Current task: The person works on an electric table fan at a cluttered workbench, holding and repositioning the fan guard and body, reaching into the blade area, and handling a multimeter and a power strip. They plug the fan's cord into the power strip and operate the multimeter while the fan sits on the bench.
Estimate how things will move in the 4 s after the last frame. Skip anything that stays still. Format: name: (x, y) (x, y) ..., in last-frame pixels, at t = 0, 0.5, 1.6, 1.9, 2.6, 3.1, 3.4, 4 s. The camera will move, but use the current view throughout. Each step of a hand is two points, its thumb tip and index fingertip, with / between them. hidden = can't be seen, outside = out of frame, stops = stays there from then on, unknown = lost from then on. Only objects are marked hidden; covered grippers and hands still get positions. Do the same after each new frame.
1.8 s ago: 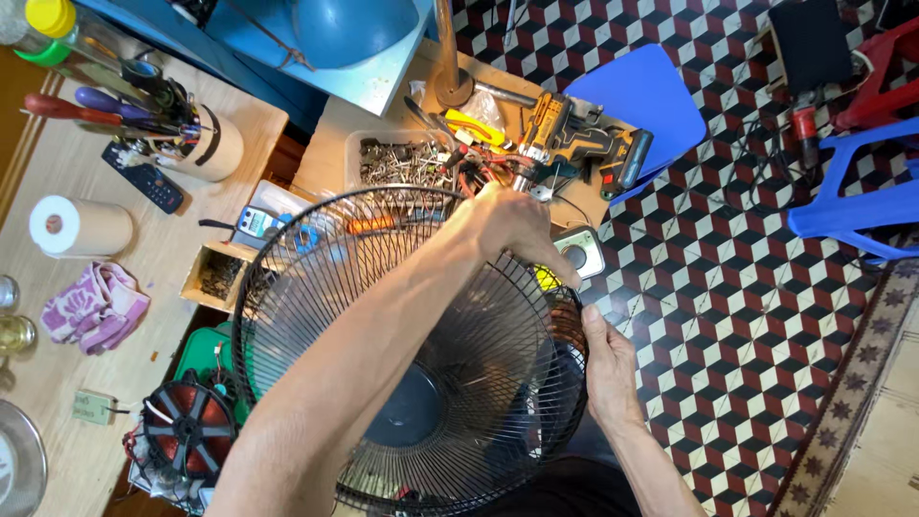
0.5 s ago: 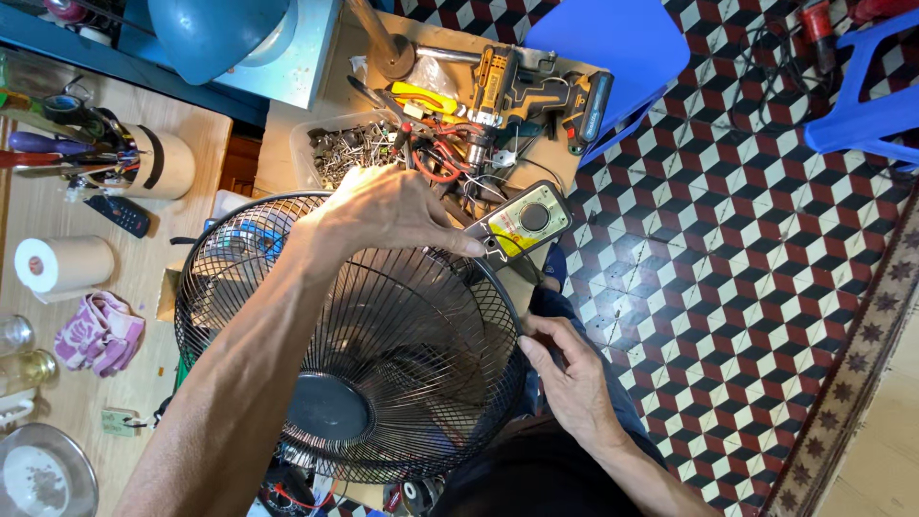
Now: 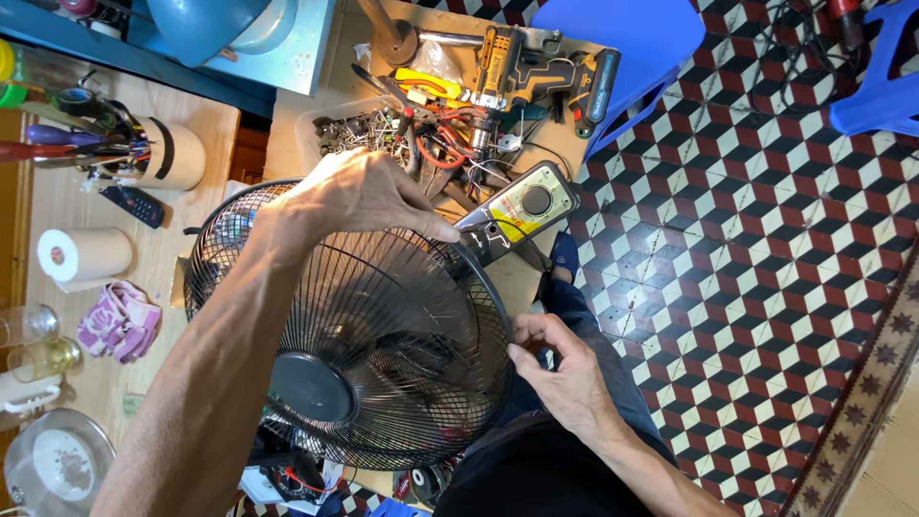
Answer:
black table fan with wire guard: (366, 330) (346, 338) (316, 324) (308, 311) (294, 308) (260, 281) (280, 232) (279, 233)
left hand: (443, 244)/(423, 217) (396, 248)/(378, 216) (299, 387)/(356, 409) (458, 402)/(477, 401) (429, 403)/(416, 375) (345, 458)/(348, 401) (330, 416)/(341, 362) (320, 407)/(332, 369)
right hand: (511, 351)/(513, 329) (466, 362)/(468, 321) (420, 243)/(417, 233) (398, 216)/(389, 186) (134, 208)/(166, 224) (260, 110)/(260, 123) (309, 101)/(277, 85) (317, 143)/(290, 92)

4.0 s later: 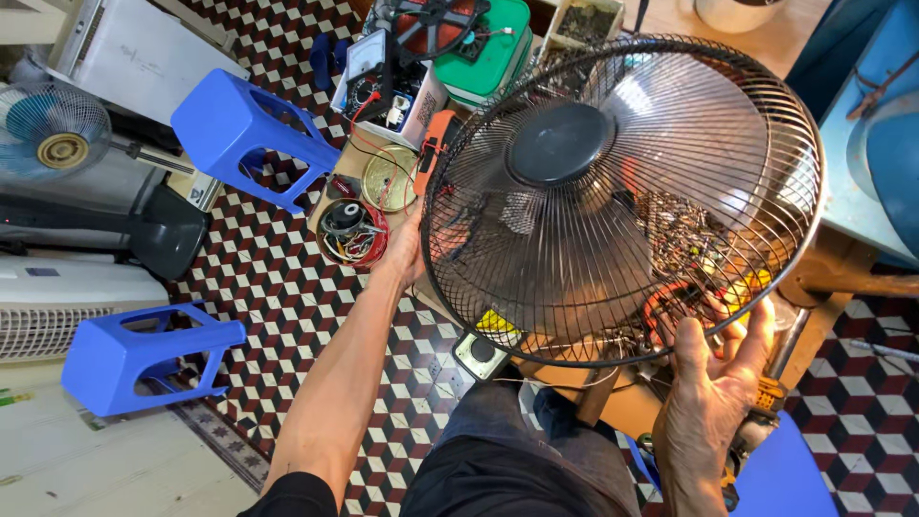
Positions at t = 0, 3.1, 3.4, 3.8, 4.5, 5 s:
black table fan with wire guard: (603, 208) (667, 121) stops
left hand: (421, 191)/(454, 197) (666, 495)/(668, 469) outside outside outside outside
right hand: (689, 322)/(761, 288) outside outside outside outside outside

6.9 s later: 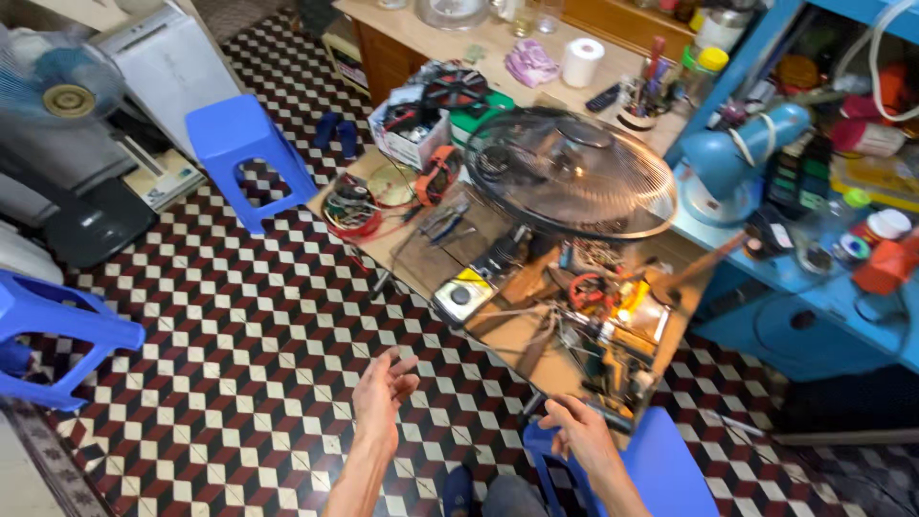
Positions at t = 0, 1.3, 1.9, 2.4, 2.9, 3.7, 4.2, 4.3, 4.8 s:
black table fan with wire guard: (557, 187) (548, 281) (524, 288) (535, 314) (550, 316) (544, 308) (546, 320) (546, 335) (558, 336)
left hand: (388, 356)/(400, 351) (442, 177)/(458, 197) (463, 176)/(480, 198) (474, 179)/(491, 203) (468, 191)/(472, 204) (451, 209)/(460, 210) (463, 228)/(470, 224) stops
right hand: (556, 407)/(550, 401) (671, 274)/(654, 271) (605, 366)/(603, 348) (630, 368)/(620, 363) (649, 355)/(632, 347) (634, 353)/(621, 354) (649, 371)/(676, 392) (679, 360)/(734, 387) (710, 372)/(694, 394)

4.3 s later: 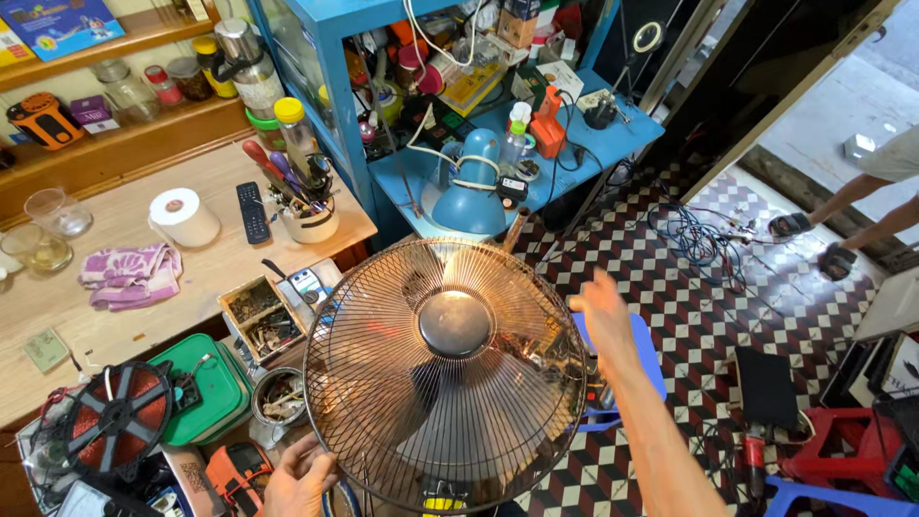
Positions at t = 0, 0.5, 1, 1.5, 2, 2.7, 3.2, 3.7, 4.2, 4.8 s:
black table fan with wire guard: (445, 376) (463, 373) (463, 357) (470, 342) (472, 341) (518, 402) (502, 381) (415, 379) (426, 405) (460, 399)
left hand: (330, 448)/(319, 433) (347, 455)/(338, 436) (344, 449)/(332, 434) (357, 431)/(346, 414) (332, 444)/(321, 417) (354, 476)/(349, 442) (312, 497)/(310, 452) outside/(250, 505) outside/(288, 502) (331, 486)/(331, 467)
right hand: (575, 301)/(597, 273) (575, 279)/(573, 294) (580, 284)/(556, 306) (580, 290)/(559, 300) (613, 320)/(585, 320) (685, 390)/(650, 384) (690, 410)/(655, 392) (586, 312)/(552, 308) (566, 324)/(540, 326) (587, 326)/(560, 331)

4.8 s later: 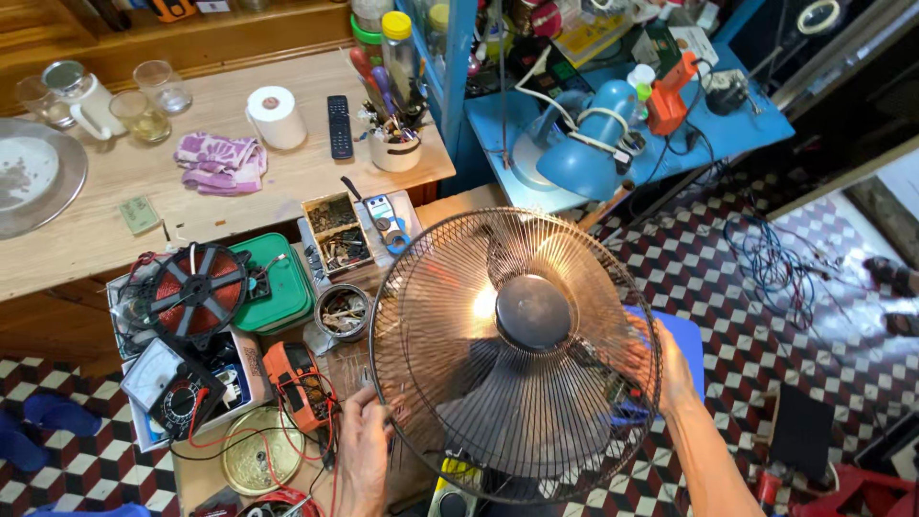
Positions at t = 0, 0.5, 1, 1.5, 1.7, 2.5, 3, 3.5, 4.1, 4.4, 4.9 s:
black table fan with wire guard: (511, 359) (507, 345) (505, 313) (503, 310) (501, 306) (496, 308) (491, 302) (489, 293) (485, 288) (478, 294) (463, 293)
left hand: (378, 405)/(377, 388) (378, 398)/(373, 380) (380, 391)/(379, 387) (369, 396)/(375, 391) (372, 391)/(380, 390) (444, 438)/(433, 429) (395, 408)/(385, 400) (358, 359)/(358, 352) (346, 312)/(360, 309) (343, 308)/(350, 307) (377, 384)/(383, 376)
right hand: (659, 321)/(625, 319) (638, 303)/(608, 309) (616, 282)/(585, 290) (599, 259)/(582, 240) (401, 282)/(380, 273) (360, 303)/(348, 283) (356, 258)/(341, 250) (355, 249)/(363, 243) (355, 265)/(361, 254) (353, 265)/(365, 252) (350, 313)/(357, 302)

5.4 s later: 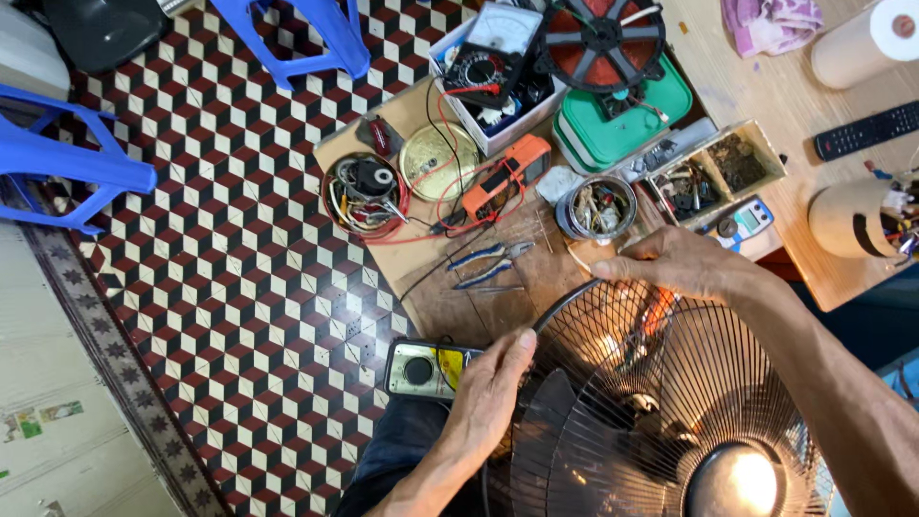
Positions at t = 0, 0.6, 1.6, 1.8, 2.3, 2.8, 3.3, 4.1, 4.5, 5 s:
black table fan with wire guard: (653, 424) (647, 450) (641, 471) (616, 448) (596, 459) (587, 466) (615, 386) (614, 356) (620, 357) (617, 349)
left hand: (525, 337)/(530, 331) (491, 445)/(506, 408) (620, 247)/(598, 257) (649, 254)/(629, 256) (638, 255)/(620, 263) (663, 276)/(628, 283) (581, 175)/(582, 218) (560, 174)/(569, 207) (561, 188)/(572, 206) (503, 443)/(522, 406)
right hand: (600, 272)/(623, 272) (488, 421)/(533, 381) outside outside outside outside outside outside outside outside

